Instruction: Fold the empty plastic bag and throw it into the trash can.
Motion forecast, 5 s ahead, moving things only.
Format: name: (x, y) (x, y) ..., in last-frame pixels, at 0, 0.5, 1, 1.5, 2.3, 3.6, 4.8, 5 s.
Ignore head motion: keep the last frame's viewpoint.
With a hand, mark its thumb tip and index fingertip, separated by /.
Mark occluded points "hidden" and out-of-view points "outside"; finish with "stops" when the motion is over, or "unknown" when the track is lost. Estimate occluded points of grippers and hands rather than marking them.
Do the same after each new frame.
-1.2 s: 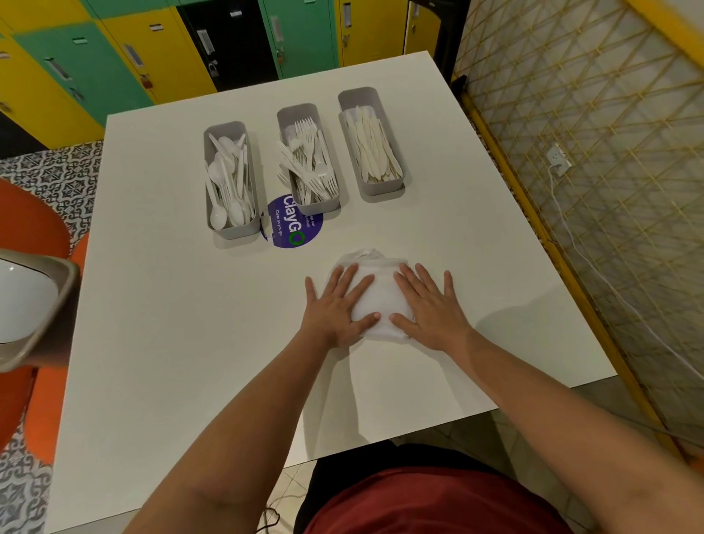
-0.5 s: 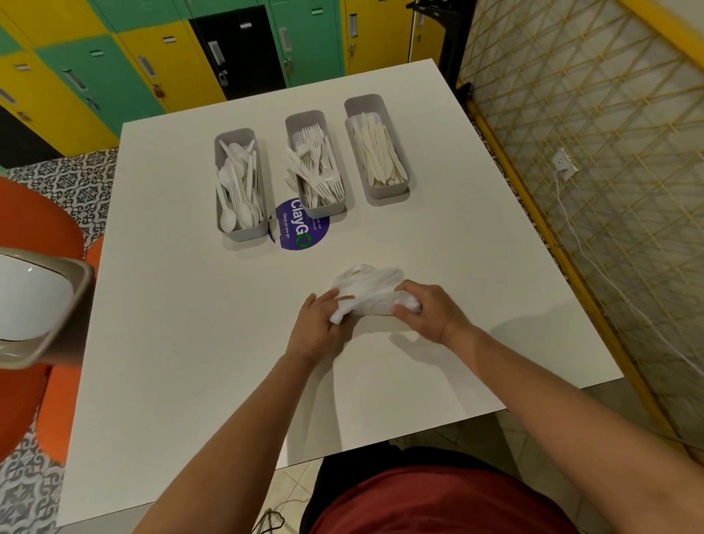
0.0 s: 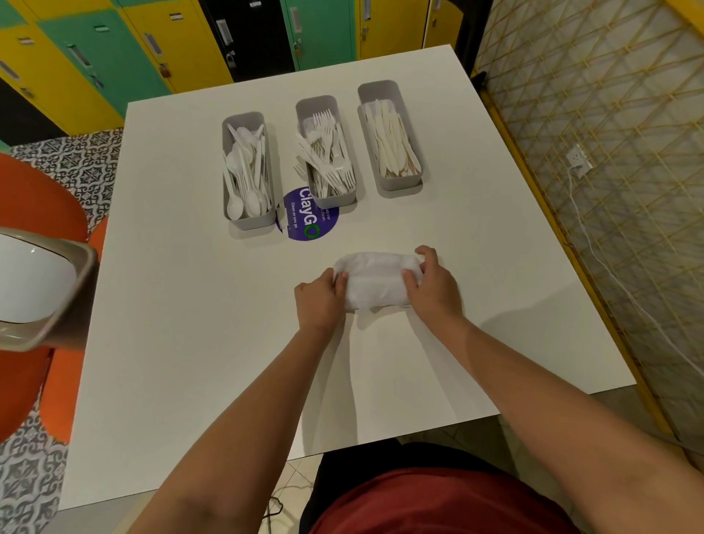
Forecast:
white plastic bag: (376, 280) (373, 281) (373, 281) (377, 286) (397, 286) (384, 267) (343, 268) (308, 264)
left hand: (341, 268)/(338, 289) (355, 277)/(353, 257) (371, 302)/(371, 272) (373, 291)/(346, 276) (391, 309)/(389, 293) (374, 268)/(377, 263) (327, 254)/(331, 251) (284, 251)/(297, 249)
right hand: (408, 269)/(416, 252) (380, 300)/(381, 272) (388, 296)/(397, 260) (400, 296)/(408, 263) (389, 285)/(381, 277) (398, 243)/(396, 247) (350, 271)/(349, 272) (320, 257)/(319, 260)

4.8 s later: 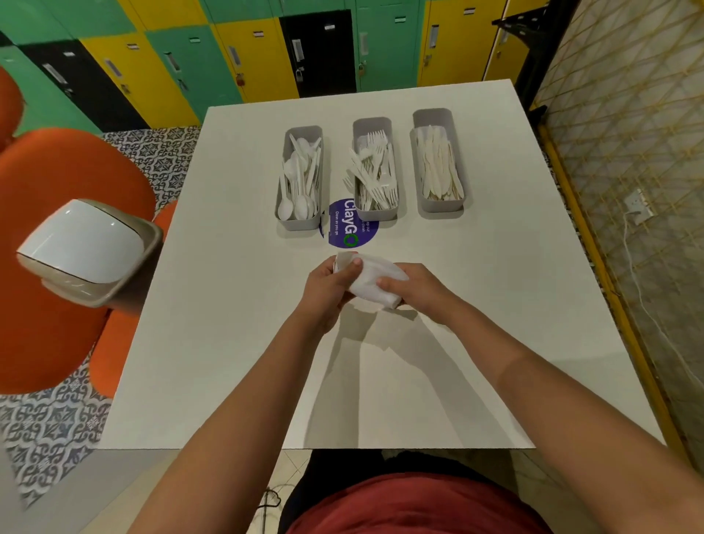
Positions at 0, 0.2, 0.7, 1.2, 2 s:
white plastic bag: (372, 277) (340, 269) (201, 259) (122, 246) (112, 261)
left hand: (359, 262)/(363, 260) (320, 254)/(332, 254) (157, 244)/(170, 248) (69, 247)/(26, 218) (88, 281)/(56, 246)
right hand: (377, 281)/(377, 282) (352, 264)/(350, 267) (207, 262)/(200, 246) (136, 247)/(138, 237) (103, 252)/(126, 239)

